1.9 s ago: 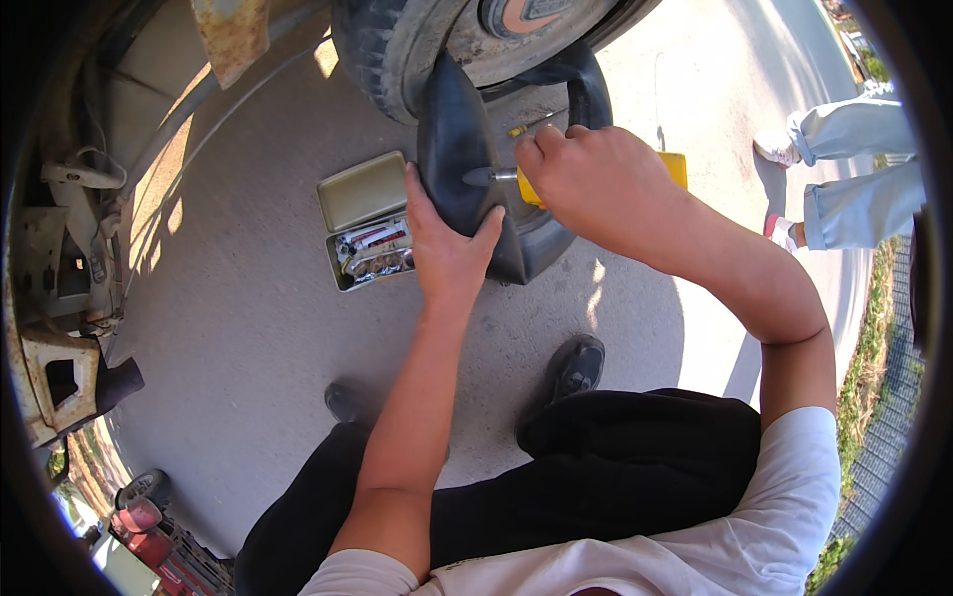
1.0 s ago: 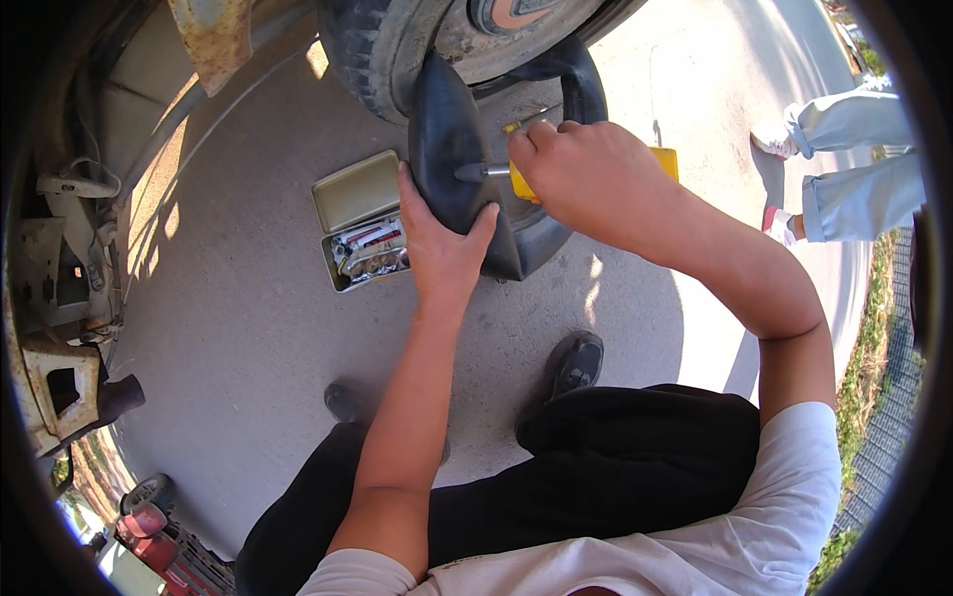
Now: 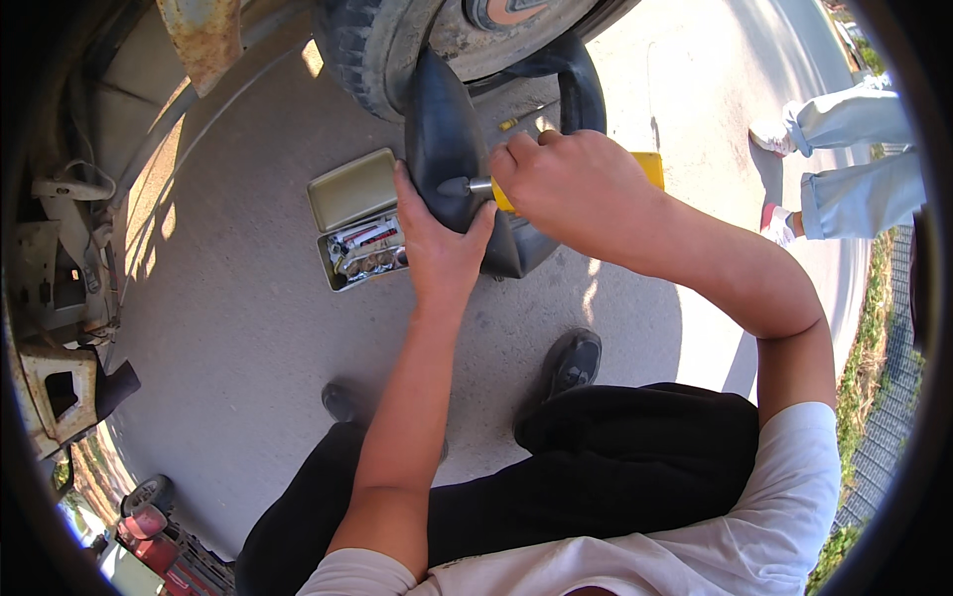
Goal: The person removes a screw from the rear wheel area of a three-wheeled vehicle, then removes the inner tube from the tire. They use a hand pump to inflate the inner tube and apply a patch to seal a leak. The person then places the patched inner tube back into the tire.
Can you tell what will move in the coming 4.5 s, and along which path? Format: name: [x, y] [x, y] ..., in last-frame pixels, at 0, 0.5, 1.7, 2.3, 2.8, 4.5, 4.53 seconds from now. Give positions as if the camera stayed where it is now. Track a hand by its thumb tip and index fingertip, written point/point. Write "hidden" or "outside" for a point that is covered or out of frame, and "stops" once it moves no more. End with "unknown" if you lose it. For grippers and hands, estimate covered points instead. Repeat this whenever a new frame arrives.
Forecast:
yellow rotary grinding tool: [561, 182] [559, 172] [560, 183] [566, 184] [578, 171] [565, 186] [564, 183]
right hand: [537, 187]/[529, 163] [544, 183]/[522, 150] [543, 193]/[521, 161] [547, 190]/[531, 160] [561, 182]/[548, 155] [542, 187]/[528, 159] [543, 187]/[529, 160]

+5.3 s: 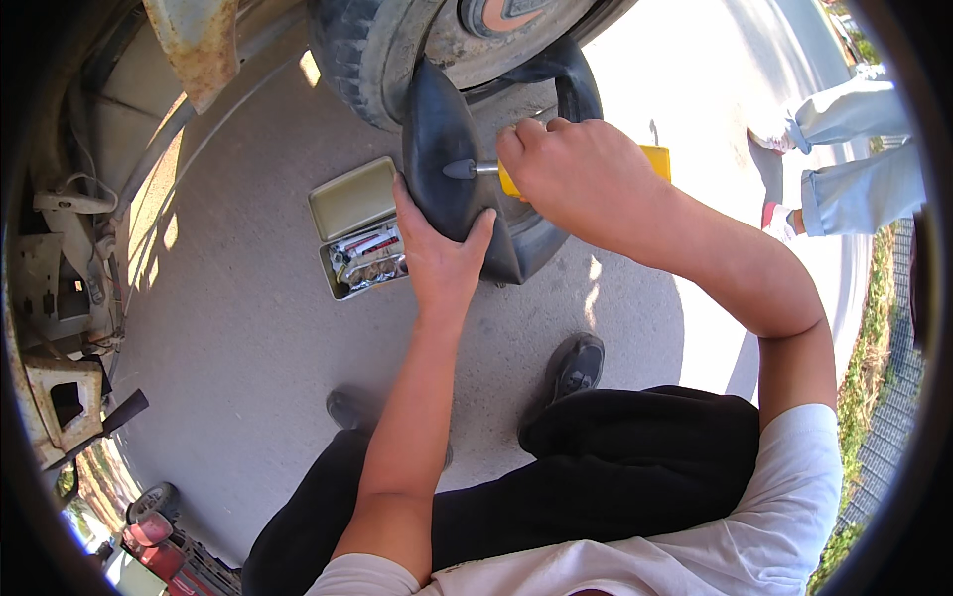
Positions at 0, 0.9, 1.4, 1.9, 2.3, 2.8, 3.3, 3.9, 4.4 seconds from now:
yellow rotary grinding tool: [569, 168] [574, 188] [563, 193] [576, 181] [568, 170] [558, 187] [553, 184] [560, 190] [561, 173]
right hand: [549, 179]/[536, 152] [561, 193]/[545, 169] [539, 204]/[531, 179] [555, 189]/[544, 163] [544, 178]/[530, 148] [536, 196]/[521, 170] [537, 196]/[517, 166] [539, 199]/[524, 172] [537, 184]/[526, 155]

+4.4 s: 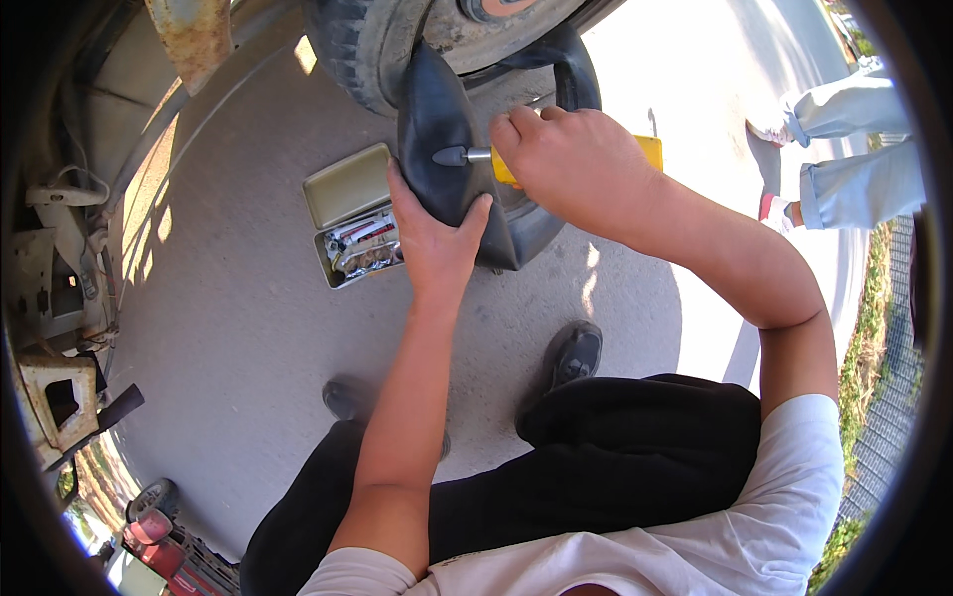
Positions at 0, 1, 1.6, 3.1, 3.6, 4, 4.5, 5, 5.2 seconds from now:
yellow rotary grinding tool: [560, 158] [567, 170] [552, 163] [550, 165] [548, 160] [560, 174] [563, 168] [565, 160] [564, 178]
right hand: [535, 169]/[525, 140] [547, 179]/[537, 153] [529, 179]/[520, 154] [526, 180]/[518, 152] [524, 176]/[517, 151] [536, 175]/[529, 148] [541, 179]/[523, 133] [542, 174]/[525, 130] [544, 192]/[527, 151]

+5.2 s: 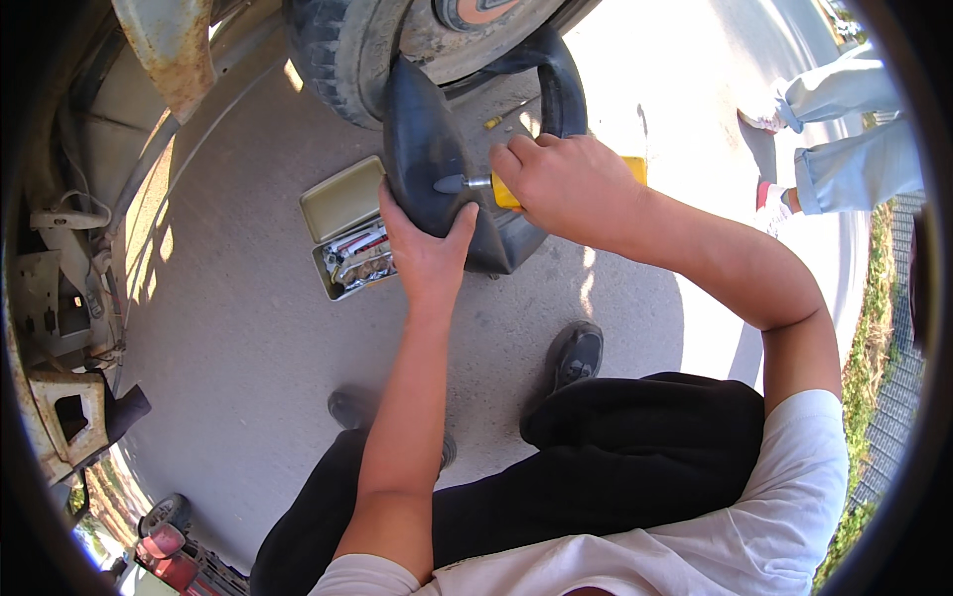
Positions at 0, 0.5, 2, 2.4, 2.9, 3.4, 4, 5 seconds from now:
yellow rotary grinding tool: [552, 180] [542, 169] [365, 276] [351, 270] [365, 262] [379, 263] stops
black rubber inner tube: [426, 143] [427, 142] [442, 168] stops
silver and red glue tube: [360, 241] [360, 241] [360, 241] [360, 241] hidden hidden hidden [441, 248]
left hand: [474, 208]/[390, 179] [477, 209]/[391, 178] [381, 300]/[358, 262] [365, 282]/[362, 248] [370, 279]/[361, 245] [390, 282]/[370, 262] [396, 262]/[367, 253] [358, 282]/[352, 250]
right hand: [534, 196]/[513, 155] [521, 183]/[512, 160] [470, 361]/[474, 342] [480, 344]/[481, 326] [482, 338]/[480, 318] [415, 273]/[421, 237] [404, 258]/[411, 236] [432, 261]/[442, 250]

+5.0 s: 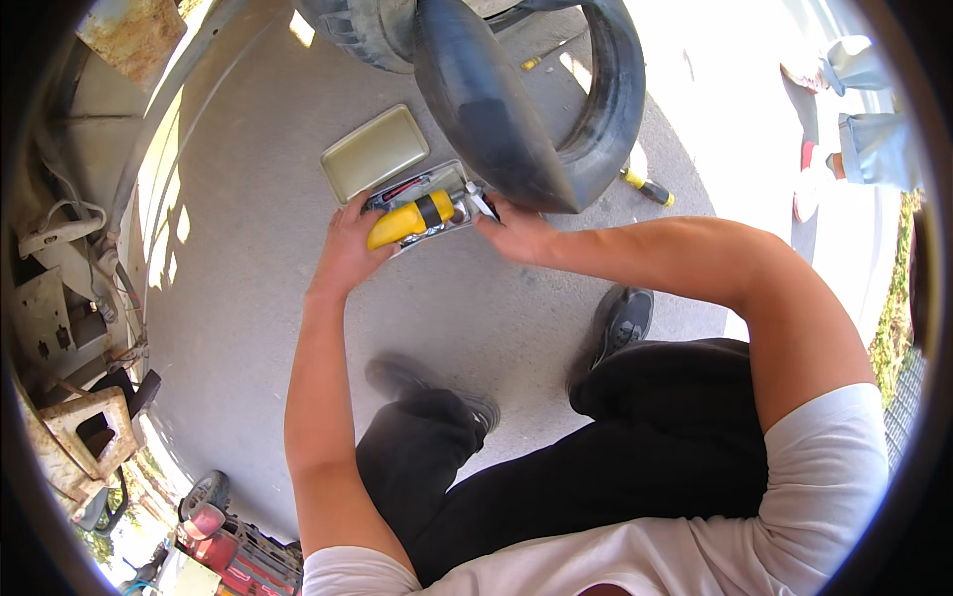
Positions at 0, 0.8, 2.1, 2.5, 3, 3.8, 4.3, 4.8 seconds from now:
silver and red glue tube: [482, 203] [526, 252] [542, 170] [533, 174] [560, 116] [542, 120] [543, 120] [554, 105]
small glue tube cap: hidden [493, 233] [491, 193] [480, 199] [449, 221] [445, 169] [444, 145] [453, 165]
left hand: [392, 243]/[383, 209] [490, 229]/[494, 219] [489, 191]/[478, 200] [447, 166]/[477, 225] [412, 202]/[450, 249] [411, 213]/[444, 241] [422, 146]/[451, 146] [426, 164]/[463, 170]
right hand: [472, 216]/[481, 203] [507, 270]/[521, 282] [580, 118]/[528, 152] [566, 119]/[520, 158] [589, 96]/[563, 91] [564, 127]/[552, 103] [566, 128]/[556, 102] [582, 118]/[567, 88]

